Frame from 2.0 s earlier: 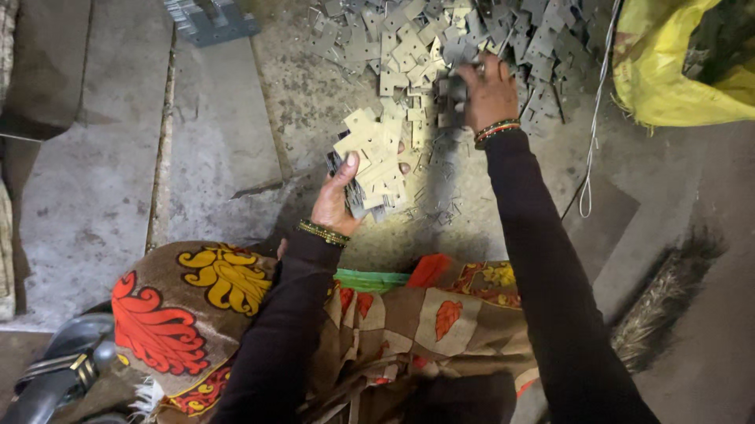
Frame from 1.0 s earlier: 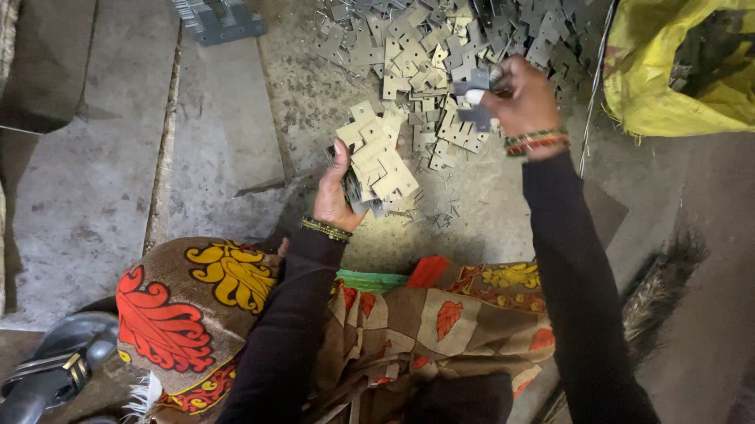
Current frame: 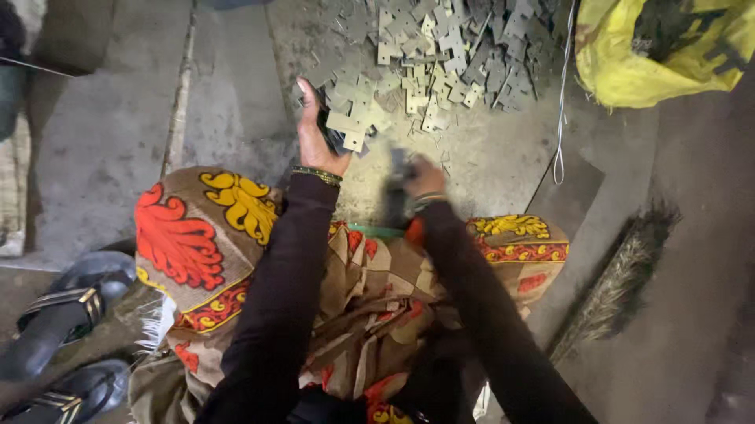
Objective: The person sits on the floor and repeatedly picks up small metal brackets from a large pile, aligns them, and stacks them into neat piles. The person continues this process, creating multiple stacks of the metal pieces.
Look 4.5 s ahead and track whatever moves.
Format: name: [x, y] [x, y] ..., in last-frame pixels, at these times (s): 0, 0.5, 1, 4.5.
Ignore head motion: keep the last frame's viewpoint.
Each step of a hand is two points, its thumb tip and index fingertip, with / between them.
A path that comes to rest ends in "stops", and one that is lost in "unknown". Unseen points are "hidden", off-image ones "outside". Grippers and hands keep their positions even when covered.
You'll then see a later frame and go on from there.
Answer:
stack of metal brackets: [352, 113] [341, 112] [379, 154] hidden
left hand: [300, 87]/[342, 77] [308, 97]/[336, 92] [376, 149]/[355, 127] outside
right hand: [410, 171]/[415, 161] [411, 130]/[414, 123] [394, 173]/[395, 139] outside

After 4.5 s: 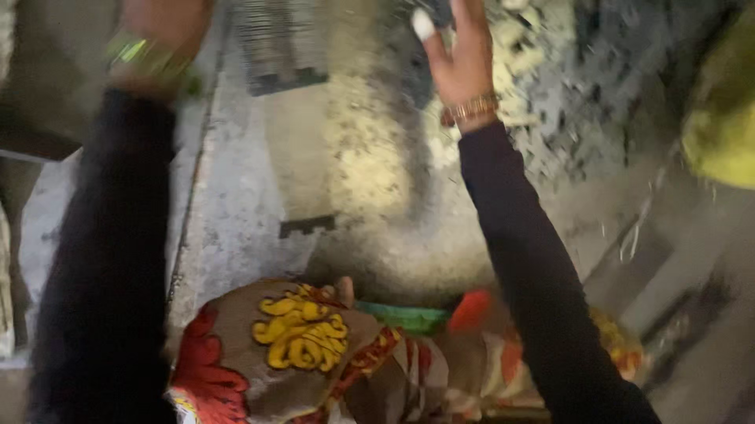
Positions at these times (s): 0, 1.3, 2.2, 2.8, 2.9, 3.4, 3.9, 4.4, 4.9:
stack of metal brackets: hidden hidden hidden hidden hidden hidden [426, 214] [373, 217] [372, 196]
left hand: [214, 25]/outside [472, 235]/[480, 207] [425, 239]/[432, 213] [445, 240]/[451, 212] [446, 244]/[451, 215] [436, 175]/[439, 178] [412, 171]/[451, 179] [343, 187]/[382, 176] [330, 171]/[378, 166]
right hand: [423, 21]/outside [557, 90]/[593, 75] [560, 101]/[571, 99] [616, 94]/[621, 93] [582, 96]/[584, 88] [543, 152]/[534, 133] [470, 207]/[482, 174] [468, 166]/[476, 138] [423, 159]/[433, 130]

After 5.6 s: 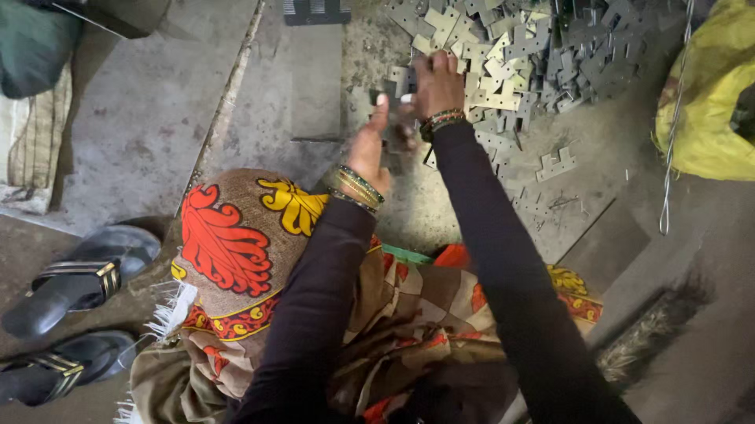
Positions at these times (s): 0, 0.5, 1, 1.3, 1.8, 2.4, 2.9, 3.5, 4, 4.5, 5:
stack of metal brackets: [394, 120] [401, 126] [422, 152] [424, 155] [446, 180] [444, 180] [445, 180] [447, 174] [439, 190] [449, 192] [462, 197]
left hand: [380, 98]/[408, 111] [385, 99]/[414, 110] [414, 109]/[442, 144] [427, 117]/[445, 143] [437, 136]/[461, 152] [444, 146]/[461, 166] [447, 146]/[467, 163] [449, 144]/[460, 160] [459, 162]/[459, 177] [464, 166]/[463, 182] [465, 166]/[476, 179]
right hand: [412, 103]/[417, 63] [485, 98]/[477, 70] [501, 110]/[506, 90] [478, 134]/[489, 94] [517, 170]/[519, 138] [510, 181]/[522, 152] [519, 181]/[520, 149] [630, 174]/[644, 166] [549, 221]/[560, 195] [552, 200]/[560, 197] [514, 198]/[525, 185]

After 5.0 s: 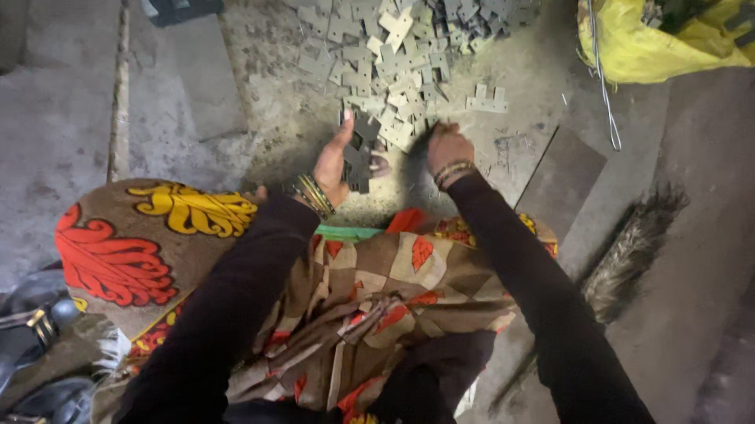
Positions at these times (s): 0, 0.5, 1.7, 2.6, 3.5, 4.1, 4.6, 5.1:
stack of metal brackets: [360, 151] [355, 135] [343, 134] [339, 140] [300, 122] [310, 131] [329, 114] [309, 119]
left hand: [348, 117]/[372, 130] [347, 109]/[368, 120] [337, 100]/[359, 119] [324, 93]/[356, 112] [275, 82]/[317, 85] [298, 88]/[332, 98] [321, 97]/[343, 93] [308, 99]/[338, 98]
right hand: [438, 143]/[445, 127] [480, 106]/[487, 85] [454, 108]/[470, 100] [453, 93]/[450, 60] [382, 105]/[383, 77] [401, 79]/[401, 72] [407, 79]/[419, 69] [400, 137]/[399, 109]

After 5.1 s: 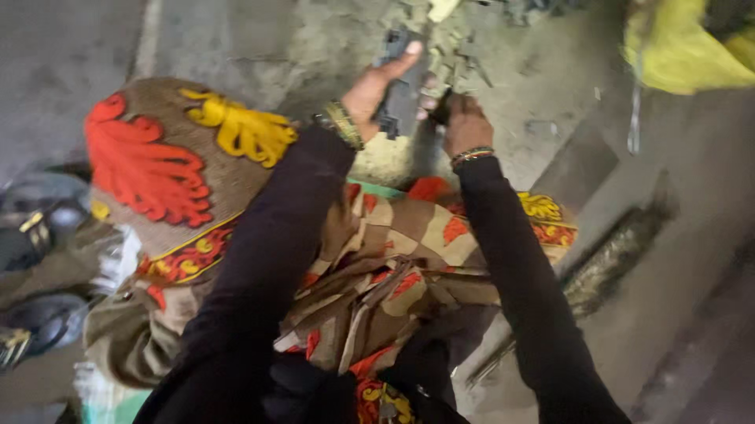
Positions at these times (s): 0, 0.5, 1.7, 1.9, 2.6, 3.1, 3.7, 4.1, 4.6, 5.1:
stack of metal brackets: [399, 80] [399, 88] [358, 73] [364, 68] [392, 67] [380, 57] [388, 46] [383, 55] [391, 47] [386, 40]
left hand: [412, 59]/[427, 67] [401, 47]/[422, 65] [354, 30]/[371, 35] [357, 29]/[373, 39] [391, 35]/[410, 44] [378, 30]/[387, 33] [359, 17]/[390, 17] [382, 31]/[395, 35] [382, 25]/[407, 25] [379, 17]/[396, 22]
right hand: [455, 123]/[462, 95] [468, 100]/[467, 84] [457, 106]/[454, 93] [450, 107]/[449, 86] [469, 61]/[454, 33] [459, 56]/[464, 31] [466, 130]/[450, 112] [456, 117]/[467, 102] [455, 33]/[486, 6] [454, 38]/[493, 19]

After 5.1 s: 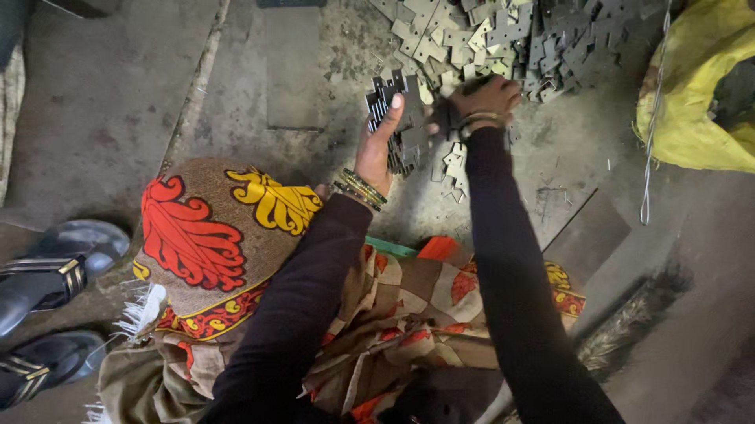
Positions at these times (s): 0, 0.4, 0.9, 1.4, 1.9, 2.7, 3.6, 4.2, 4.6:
stack of metal brackets: [399, 120] [393, 122] [429, 163] [412, 144] [394, 130] [405, 132] [417, 129] stops
left hand: [394, 103]/[410, 101] [393, 100]/[412, 99] [417, 124]/[459, 132] [394, 117]/[433, 113] [403, 118]/[410, 105] [405, 106]/[425, 108] [398, 108]/[431, 100] [402, 111]/[424, 104] [368, 104]/[434, 104]
right hand: [464, 92]/[503, 77] [520, 80]/[530, 76] [458, 118]/[466, 105] [483, 166]/[484, 156] [474, 150]/[484, 140] [520, 108]/[520, 100] [467, 137]/[492, 113] [483, 150]/[497, 119] [490, 147]/[489, 124]

